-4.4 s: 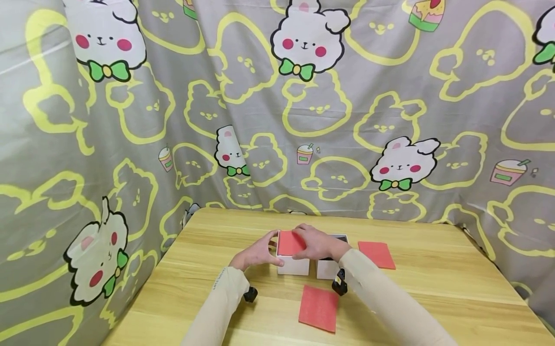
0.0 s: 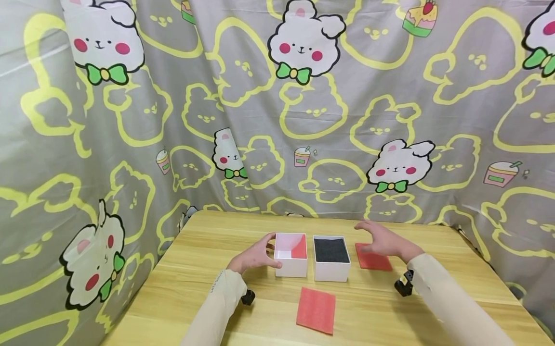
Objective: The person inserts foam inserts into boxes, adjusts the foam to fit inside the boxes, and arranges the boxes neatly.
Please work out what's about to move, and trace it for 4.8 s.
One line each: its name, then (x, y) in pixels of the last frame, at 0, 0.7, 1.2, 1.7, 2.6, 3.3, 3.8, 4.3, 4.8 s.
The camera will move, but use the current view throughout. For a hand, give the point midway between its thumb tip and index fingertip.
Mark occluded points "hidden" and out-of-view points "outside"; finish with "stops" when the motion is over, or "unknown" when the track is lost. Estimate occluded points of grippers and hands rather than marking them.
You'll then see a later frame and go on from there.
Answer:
red foam square: (373, 258) (372, 255) (372, 254) (373, 256) (372, 253) (365, 235) (346, 231) (321, 235) (302, 240)
right hand: (358, 241) (371, 257) (374, 260) (373, 260) (371, 256) (364, 237) (346, 234) (319, 237) (301, 242)

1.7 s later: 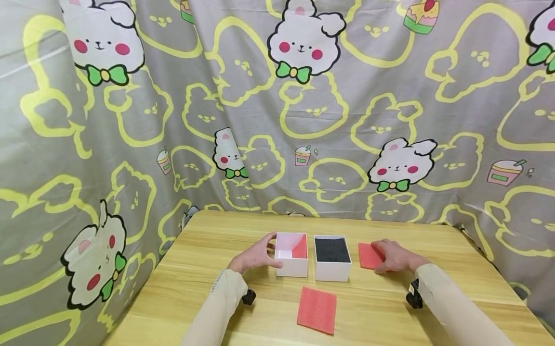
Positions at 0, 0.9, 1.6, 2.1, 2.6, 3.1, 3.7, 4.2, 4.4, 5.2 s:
red foam square: (374, 256) (372, 253) (365, 235) (346, 231) (320, 235) (301, 240) (292, 244) stops
right hand: (375, 260) (373, 256) (365, 237) (347, 234) (319, 237) (301, 242) (291, 247) (287, 246) stops

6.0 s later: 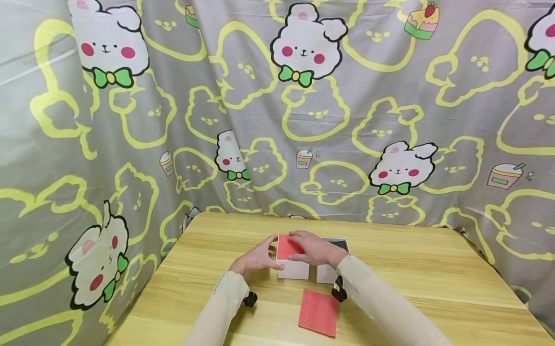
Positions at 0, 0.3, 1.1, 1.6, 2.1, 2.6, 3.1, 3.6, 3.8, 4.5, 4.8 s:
right hand: (288, 251) (289, 251) (305, 252) (304, 253) (305, 255) (303, 255) (304, 253) (303, 254) (303, 255) (291, 255) (289, 255)

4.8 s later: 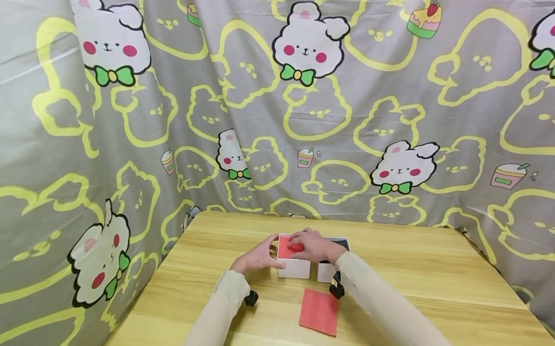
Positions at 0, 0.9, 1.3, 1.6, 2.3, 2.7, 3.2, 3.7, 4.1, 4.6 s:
red foam square: (319, 312) (319, 312) (319, 312) (319, 312) (319, 312) (319, 312) (318, 311) (318, 310) (318, 308) (309, 301)
right hand: (290, 254) (303, 253) (303, 254) (305, 252) (322, 277) (321, 300) (316, 314) (319, 313) (320, 308) (310, 301)

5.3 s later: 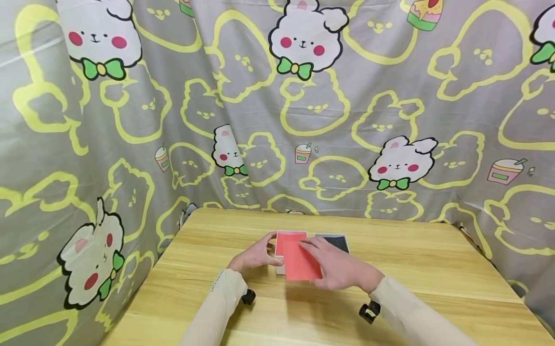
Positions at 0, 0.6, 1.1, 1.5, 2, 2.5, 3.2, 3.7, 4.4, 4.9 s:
red foam square: (303, 260) (299, 244) (296, 242) (292, 242) stops
right hand: (304, 263) (301, 246) (299, 246) (295, 245) (294, 246) (292, 245) (292, 246) (291, 247) (297, 247) (297, 247)

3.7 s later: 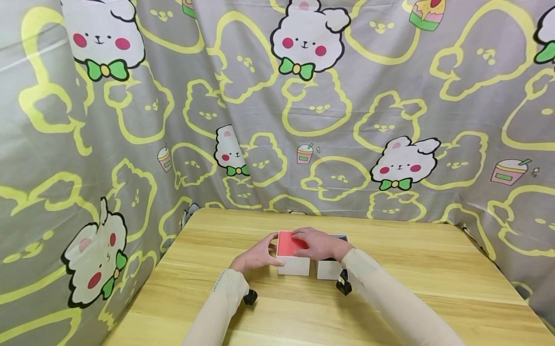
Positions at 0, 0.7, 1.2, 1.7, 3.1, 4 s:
right hand: (293, 247) (299, 247) (299, 248) (299, 248) (306, 254) (293, 251)

